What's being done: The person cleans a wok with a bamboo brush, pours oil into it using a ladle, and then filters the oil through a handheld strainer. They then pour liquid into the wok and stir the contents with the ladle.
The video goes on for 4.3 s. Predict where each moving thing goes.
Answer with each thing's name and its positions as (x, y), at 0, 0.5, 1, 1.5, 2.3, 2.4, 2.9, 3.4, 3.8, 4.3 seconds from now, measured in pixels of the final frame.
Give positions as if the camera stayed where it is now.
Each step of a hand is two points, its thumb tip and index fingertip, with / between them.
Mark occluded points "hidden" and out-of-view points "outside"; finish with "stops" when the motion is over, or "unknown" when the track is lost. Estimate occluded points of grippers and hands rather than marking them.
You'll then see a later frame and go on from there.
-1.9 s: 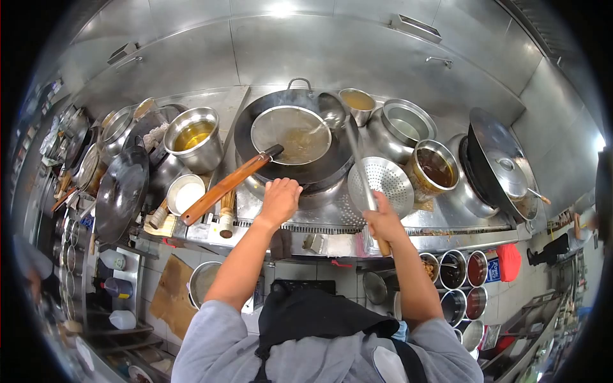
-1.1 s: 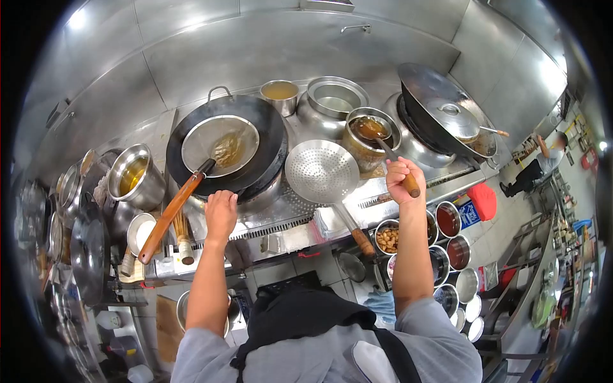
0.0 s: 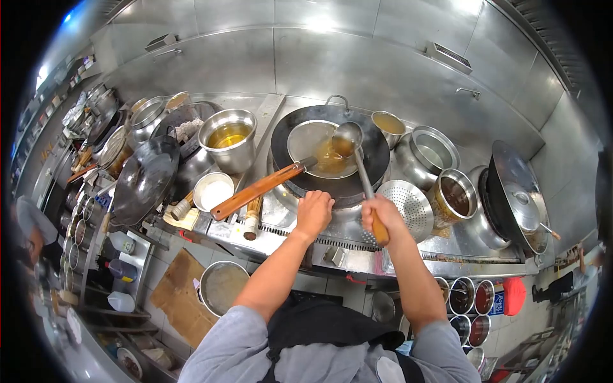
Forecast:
long steel ladle: (363, 175) (468, 200) (464, 217) (477, 218) (379, 162) (373, 165) (462, 194) (467, 218) (473, 213) (423, 153)
left hand: (332, 203)/(329, 202) (279, 331)/(279, 326) (241, 340)/(246, 336) (273, 318)/(271, 320) (275, 331)/(272, 331) (276, 337)/(272, 335) (276, 336)/(275, 332) (278, 313)/(277, 313) (272, 332)/(271, 333) (206, 226)/(227, 227)
right hand: (367, 202)/(364, 197) (453, 256)/(461, 240) (462, 241)/(459, 238) (483, 226)/(479, 227) (385, 179)/(379, 176) (377, 191)/(373, 183) (450, 241)/(458, 222) (471, 229)/(468, 231) (479, 219)/(476, 221) (438, 164)/(434, 163)

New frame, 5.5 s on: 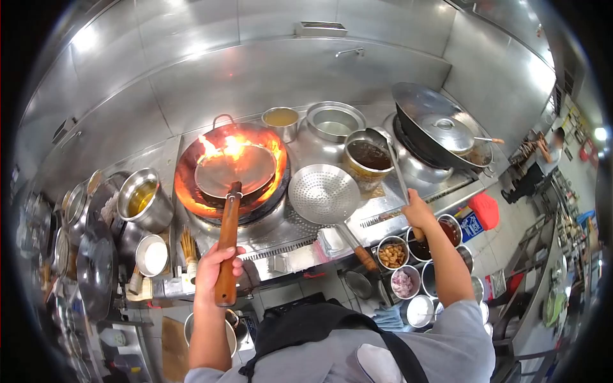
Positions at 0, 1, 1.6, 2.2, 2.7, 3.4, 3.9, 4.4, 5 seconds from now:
mesh strainer with wooden handle: (235, 191) (226, 193) (216, 191) (218, 191) (223, 191) (219, 197) (216, 196) (214, 197) (221, 198)
long steel ladle: (397, 172) (340, 143) (255, 170) (388, 168) (380, 171) (298, 150) (282, 165) (393, 169) (379, 171)
left hand: (232, 249)/(233, 238) (230, 253)/(226, 245) (222, 255)/(218, 246) (219, 258)/(218, 247) (218, 257)/(220, 245) (224, 260)/(221, 251) (221, 260)/(218, 252) stops
right hand: (403, 205)/(405, 190) (361, 155)/(352, 155) (278, 211)/(276, 191) (394, 198)/(397, 184) (391, 171)/(396, 176) (329, 162)/(306, 162) (310, 211)/(306, 186) (404, 198)/(404, 186) (394, 172)/(386, 174)

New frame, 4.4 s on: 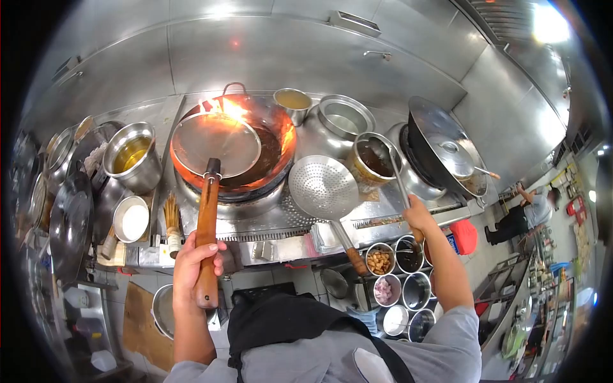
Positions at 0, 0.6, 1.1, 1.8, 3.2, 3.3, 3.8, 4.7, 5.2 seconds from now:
long steel ladle: (398, 179) (390, 179) (386, 154) (265, 151) (399, 177) (400, 168) (304, 133) (399, 185) (392, 181)
right hand: (403, 209)/(405, 197) (404, 184)/(396, 184) (404, 168)/(392, 163) (286, 200)/(284, 175) (410, 183)/(405, 184) (411, 179)/(405, 178) (332, 147)/(313, 141) (399, 219)/(401, 204) (406, 184)/(408, 189)

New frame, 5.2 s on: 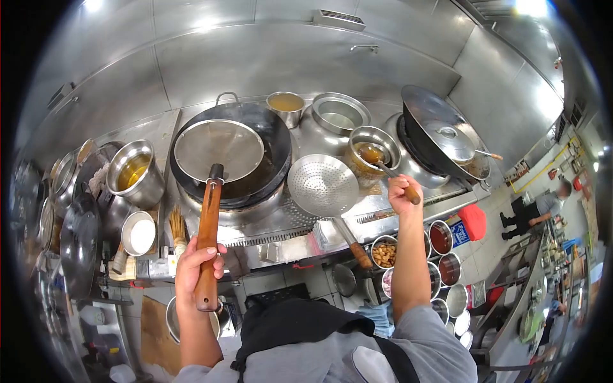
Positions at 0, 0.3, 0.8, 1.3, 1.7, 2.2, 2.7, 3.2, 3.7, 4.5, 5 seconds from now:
mesh strainer with wooden handle: (216, 173) (214, 181) (217, 173) (201, 172) (246, 148) (376, 163) stops
long steel ladle: (388, 171) (391, 163) (291, 133) (288, 158) (343, 222) (336, 231) (336, 238) (337, 234) (328, 207) (258, 184) (245, 159)
left hand: (212, 250)/(211, 236) (216, 253)/(212, 240) (221, 245)/(219, 230) (207, 245)/(206, 232) (252, 226)/(247, 212) (386, 214)/(379, 206) (342, 224)/(339, 214) (244, 202)/(239, 203) (240, 207)/(238, 203) (272, 332)/(271, 324) (258, 361)/(258, 363)
right hand: (403, 173)/(405, 178) (403, 168)/(398, 170) (314, 145)/(303, 142) (307, 221)/(308, 189) (348, 273)/(359, 249) (340, 288)/(351, 265) (342, 295)/(349, 273) (345, 292)/(348, 279) (376, 271)/(378, 250) (304, 218)/(295, 198) (278, 187)/(273, 171)

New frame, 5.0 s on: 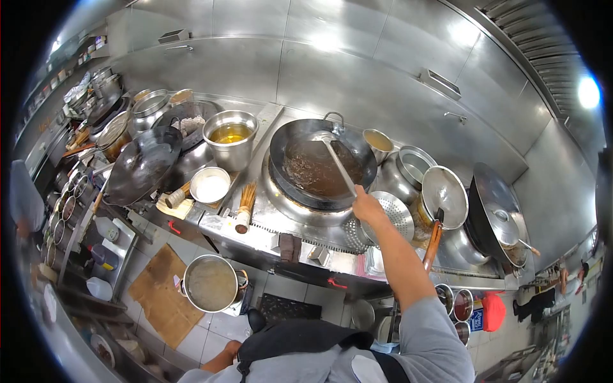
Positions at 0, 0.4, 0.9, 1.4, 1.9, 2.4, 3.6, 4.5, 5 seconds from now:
long steel ladle: (341, 169) (362, 190) (369, 216) (359, 199) (343, 180) (333, 183) (378, 208) (377, 265) (377, 265)
left hand: (249, 347)/(247, 349) (252, 330)/(249, 327) (256, 325)/(257, 319) (250, 341)/(249, 347) (263, 365)/(264, 369) (250, 341)/(247, 344) (321, 203)/(320, 195) (331, 202)/(327, 201) (332, 201)/(328, 201)
right hand: (358, 202)/(358, 188) (379, 228)/(380, 212) (386, 271)/(390, 252) (393, 247)/(389, 228) (361, 220)/(362, 205) (352, 222)/(352, 205) (381, 272)/(389, 253) (367, 301)/(360, 302) (350, 285)/(347, 289)

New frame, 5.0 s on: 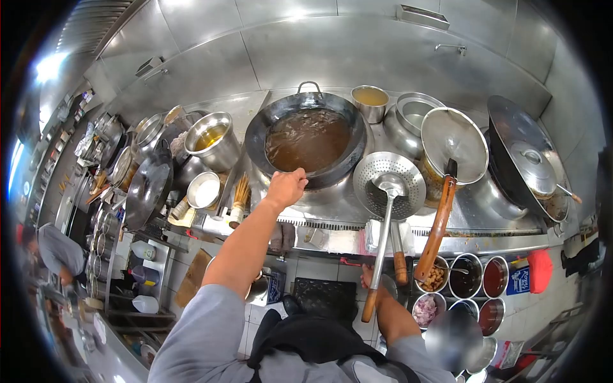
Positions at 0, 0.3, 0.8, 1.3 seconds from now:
left hand: (306, 181)/(303, 181) (306, 181)/(302, 181) (306, 182)/(303, 180) (315, 253)/(311, 234)

